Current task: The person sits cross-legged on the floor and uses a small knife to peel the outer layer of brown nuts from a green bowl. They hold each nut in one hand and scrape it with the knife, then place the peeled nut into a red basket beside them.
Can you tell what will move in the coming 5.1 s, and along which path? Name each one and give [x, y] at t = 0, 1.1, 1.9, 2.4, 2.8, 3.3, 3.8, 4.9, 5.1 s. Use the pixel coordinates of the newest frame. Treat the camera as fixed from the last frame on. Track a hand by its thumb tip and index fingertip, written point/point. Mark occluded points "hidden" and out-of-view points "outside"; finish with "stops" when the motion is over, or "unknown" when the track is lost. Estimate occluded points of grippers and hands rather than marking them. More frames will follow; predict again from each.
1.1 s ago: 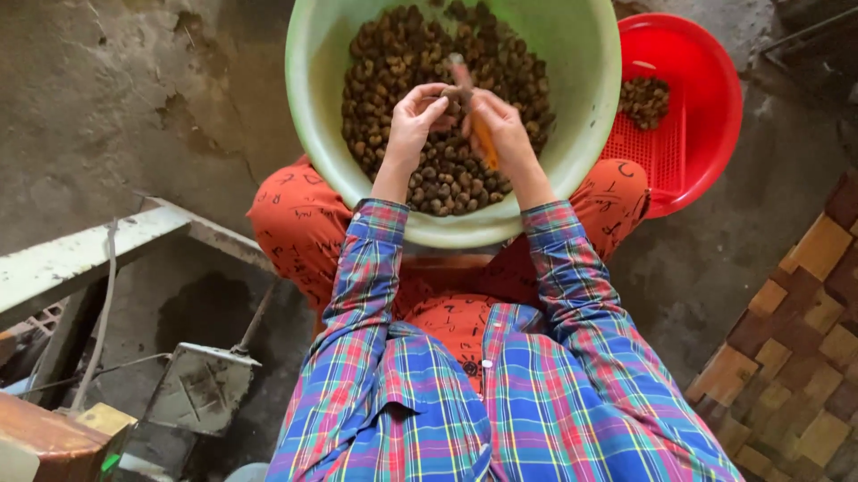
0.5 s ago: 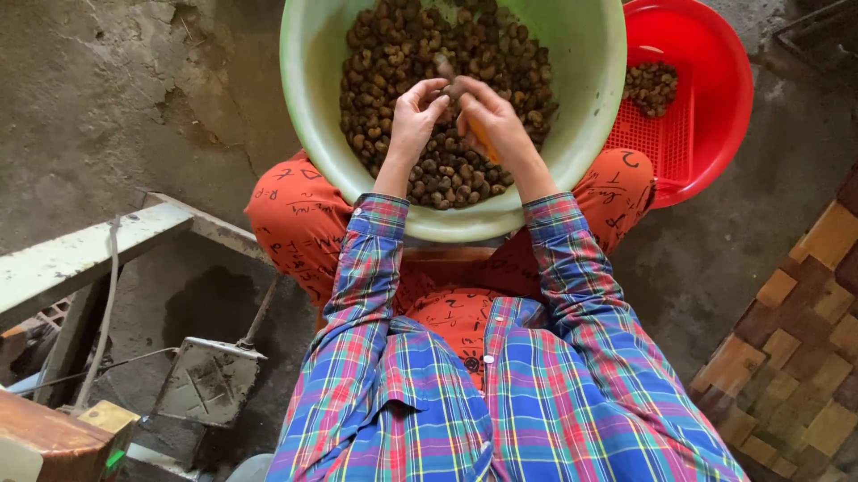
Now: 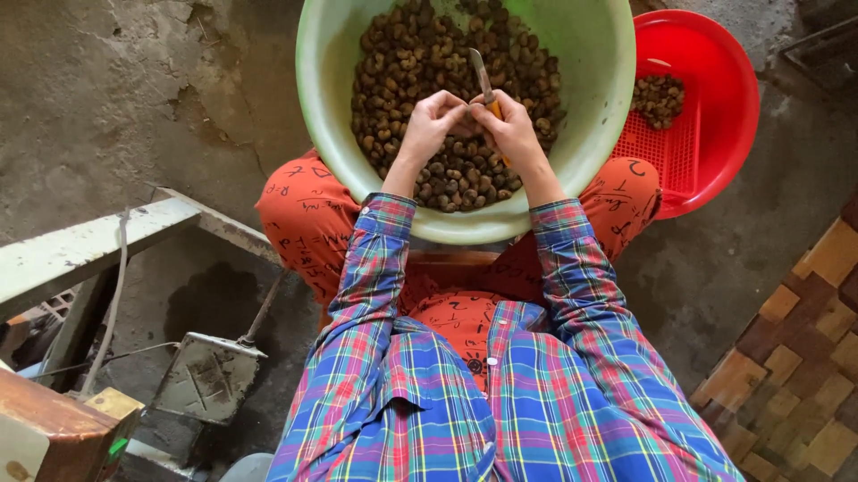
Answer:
small knife with orange handle: [489, 99] [452, 98] [459, 106] [480, 90] [475, 86] [459, 99] [460, 92] [460, 99] [466, 101]
left hand: [462, 106]/[464, 109] [422, 110]/[417, 94] [438, 92]/[433, 71] [438, 87]/[441, 69] [437, 85]/[442, 69] [432, 83]/[439, 73] [437, 81]/[436, 81] stops
right hand: [476, 107]/[475, 108] [456, 99]/[447, 93] [464, 94]/[450, 78] [482, 78]/[465, 69] [479, 77]/[460, 66] [465, 90]/[453, 64] [469, 83]/[455, 65] [466, 91]/[455, 75] [470, 87]/[457, 73]

